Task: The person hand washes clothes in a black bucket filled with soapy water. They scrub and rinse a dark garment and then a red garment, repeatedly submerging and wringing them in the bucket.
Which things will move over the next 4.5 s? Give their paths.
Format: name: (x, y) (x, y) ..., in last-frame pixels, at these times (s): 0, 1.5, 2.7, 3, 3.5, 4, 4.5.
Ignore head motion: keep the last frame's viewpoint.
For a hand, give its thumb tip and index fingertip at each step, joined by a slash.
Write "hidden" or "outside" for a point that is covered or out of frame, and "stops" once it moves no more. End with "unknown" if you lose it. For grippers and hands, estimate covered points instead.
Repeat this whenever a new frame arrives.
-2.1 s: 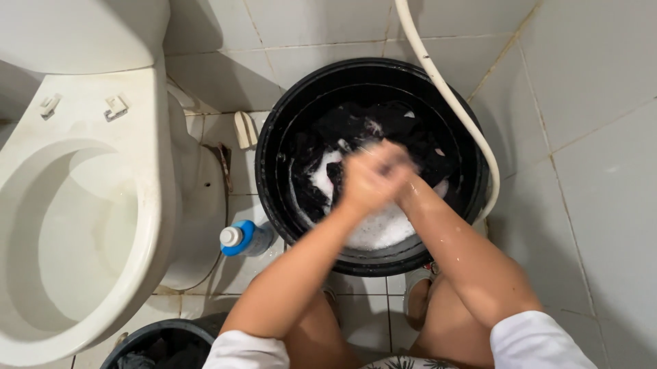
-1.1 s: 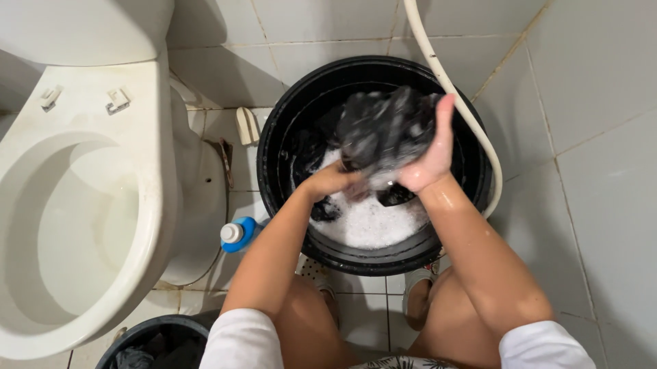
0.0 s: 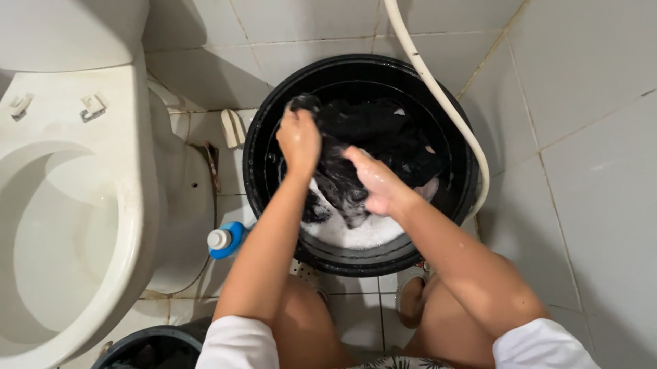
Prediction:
dark wet garment: (337, 169) (359, 171) (347, 153) (357, 151) (324, 163) (372, 141) (343, 149)
left hand: (302, 110)/(303, 110) (383, 133)/(388, 130) (304, 134)/(307, 114) (406, 158)/(391, 158) (329, 113)/(300, 99) (358, 185)/(347, 148) (381, 150)/(370, 132)
right hand: (346, 150)/(331, 157) (376, 118)/(353, 123) (389, 118)/(363, 129) (369, 135)/(351, 125) (344, 178)/(350, 159) (382, 117)/(365, 122) (371, 130)/(346, 136)

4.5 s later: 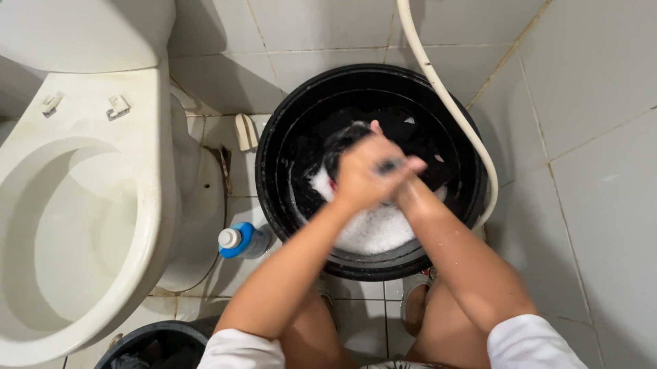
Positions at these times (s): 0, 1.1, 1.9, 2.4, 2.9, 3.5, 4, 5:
dark wet garment: (354, 152) (368, 155) (365, 218) (366, 226) (367, 234) (381, 197) (380, 182) (373, 137)
left hand: (393, 154)/(382, 136) (343, 138)/(349, 137) (343, 202)/(340, 202) (370, 240)/(363, 236) (346, 227)/(342, 222) (378, 189)/(366, 169) (375, 235)/(371, 235) (325, 121)/(352, 116)
right hand: (382, 135)/(357, 139) (403, 134)/(399, 136) (396, 221)/(390, 204) (372, 244)/(370, 225) (404, 223)/(394, 218) (392, 182)/(394, 170) (392, 195)/(390, 175) (384, 148)/(381, 105)

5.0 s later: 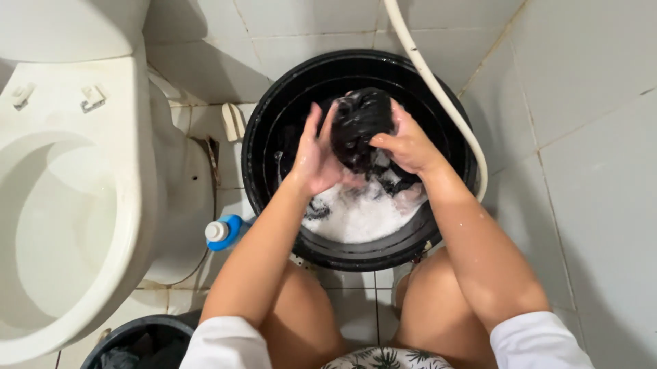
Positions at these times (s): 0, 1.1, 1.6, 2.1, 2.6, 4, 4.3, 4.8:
dark wet garment: (361, 128) (349, 140) (383, 176) (386, 176) (277, 150) (152, 337) stops
left hand: (312, 112)/(339, 107) (341, 115)/(334, 114) (387, 177)/(380, 165) (388, 175)/(385, 159) (255, 159)/(230, 127) (348, 181)/(342, 159) (360, 207)/(348, 192) (327, 196)/(328, 180)
right hand: (372, 138)/(368, 95) (360, 109)/(354, 114) (363, 148)/(353, 160) (371, 139)/(363, 147) (284, 141)/(274, 143) (384, 170)/(389, 160) (386, 185)/(391, 171) (380, 188)/(383, 175)

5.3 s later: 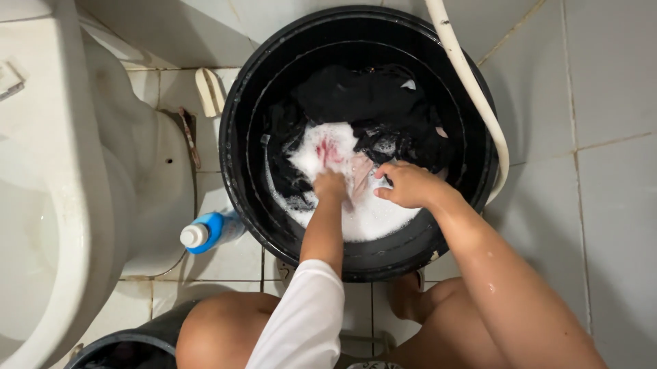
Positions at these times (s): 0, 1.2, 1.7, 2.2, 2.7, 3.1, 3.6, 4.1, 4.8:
red garment with orange trim: (328, 152) (344, 126) (357, 144) (357, 151) (378, 131) (349, 153) (352, 163) (373, 154) (366, 145)
left hand: (346, 199)/(338, 180) (342, 111)/(340, 102) (282, 143)/(293, 109) (255, 128)/(263, 112) (370, 193)/(360, 169) (338, 118)/(353, 121) (347, 166)/(355, 151) (358, 173)/(340, 156) (367, 160)/(347, 156)
right hand: (376, 194)/(379, 177) (359, 148)/(355, 135) (448, 91)/(424, 89) (451, 110)/(447, 96) (412, 122)/(415, 77) (366, 159)/(367, 136) (389, 114)/(378, 115) (463, 82)/(452, 84) (426, 102)/(419, 108)

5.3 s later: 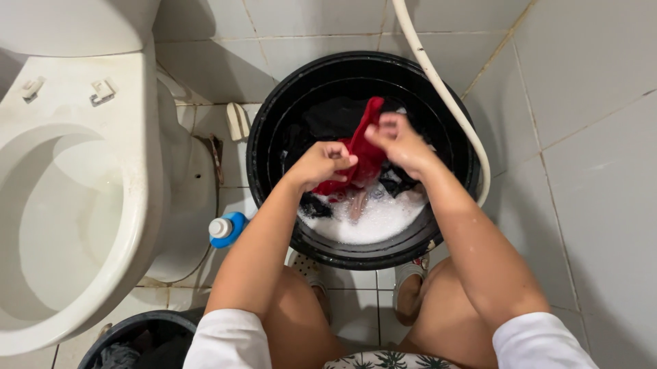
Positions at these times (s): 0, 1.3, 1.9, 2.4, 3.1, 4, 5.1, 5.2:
red garment with orange trim: (357, 159) (343, 173) (342, 154) (357, 156) (384, 139) (350, 142) (343, 159) (341, 156)
left hand: (353, 156)/(348, 162) (351, 145)/(349, 153) (226, 122)/(233, 118) (319, 163)/(310, 143) (311, 132)/(317, 111) (252, 146)/(257, 139) (330, 147)/(341, 110) (330, 146)/(334, 104)
right hand: (372, 129)/(380, 122) (361, 148)/(360, 144) (416, 131)/(420, 127) (389, 129)/(379, 133) (476, 120)/(473, 108) (442, 94)/(424, 89) (367, 147)/(365, 135) (364, 149)/(366, 135)

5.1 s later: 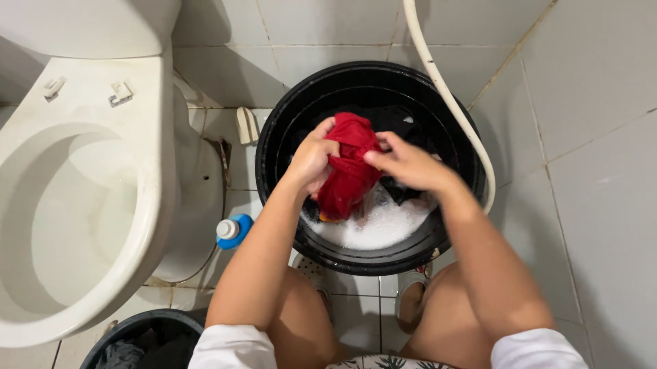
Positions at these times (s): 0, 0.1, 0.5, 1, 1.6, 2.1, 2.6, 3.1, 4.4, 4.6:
red garment with orange trim: (349, 164) (347, 162) (354, 152) (383, 180) (352, 174) (350, 181) (355, 177) (368, 168) (357, 181) (362, 164)
left hand: (338, 153)/(349, 117) (337, 151)/(343, 111) (263, 142)/(264, 116) (378, 181)/(372, 163) (341, 119)/(353, 116) (346, 138)/(345, 129) (346, 122)/(342, 109) (362, 151)/(376, 154) (360, 130)/(343, 134) (331, 130)/(328, 127)
right hand: (374, 153)/(372, 142) (370, 156)/(373, 142) (449, 125)/(444, 94) (400, 130)/(404, 123) (395, 150)/(397, 120) (361, 161)/(361, 156) (360, 171)/(356, 171) (404, 124)/(374, 125) (377, 138)/(364, 142) (419, 106)/(385, 111)

